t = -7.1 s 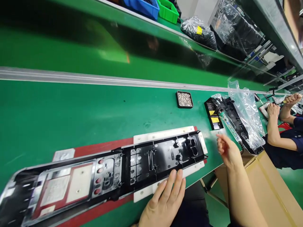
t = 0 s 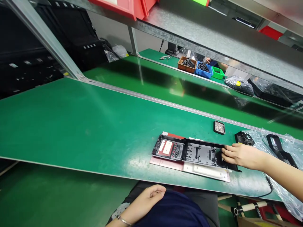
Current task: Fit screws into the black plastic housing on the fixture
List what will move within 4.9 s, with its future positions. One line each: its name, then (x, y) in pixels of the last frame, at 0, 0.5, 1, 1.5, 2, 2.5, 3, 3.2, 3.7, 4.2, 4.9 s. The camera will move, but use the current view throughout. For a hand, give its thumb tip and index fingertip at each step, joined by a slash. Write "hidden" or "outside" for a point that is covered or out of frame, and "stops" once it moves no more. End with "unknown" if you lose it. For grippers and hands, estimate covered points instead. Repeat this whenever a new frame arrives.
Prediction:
long black plastic housing: (188, 152) (185, 150) (182, 149) stops
small metal screw: hidden hidden hidden hidden (220, 135) (213, 150) (212, 151) (212, 151) (212, 151) (213, 152) hidden
left hand: (166, 192)/(166, 192) (183, 204)/(185, 206) (216, 187)/(223, 181) (215, 184)/(221, 176) (214, 184)/(222, 176) (214, 185)/(222, 177) stops
right hand: (230, 158)/(223, 156) (225, 160)/(218, 159) (225, 125)/(225, 126) (221, 128)/(222, 127) (221, 134)/(220, 136) (215, 150)/(213, 150) (214, 151)/(211, 151) (214, 152)/(211, 151) (214, 152)/(211, 151) (215, 153)/(213, 152) (222, 137)/(222, 135)

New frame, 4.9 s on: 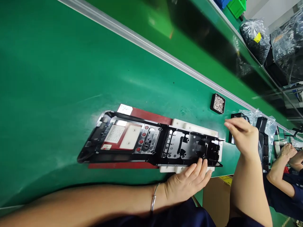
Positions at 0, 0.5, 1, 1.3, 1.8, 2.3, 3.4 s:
small metal screw: hidden hidden (219, 103) (228, 157) (227, 167) (206, 159) (204, 159)
left hand: (200, 181)/(211, 171) (198, 181)/(209, 169) (195, 177)/(209, 168) (198, 180)/(209, 169) (197, 181)/(209, 170) (201, 181)/(211, 171) (200, 184)/(207, 174)
right hand: (223, 123)/(223, 121) (217, 104)/(216, 103) (220, 105)/(219, 106) (226, 156)/(227, 153) (224, 167)/(226, 166) (211, 159)/(208, 159) (208, 161)/(206, 161)

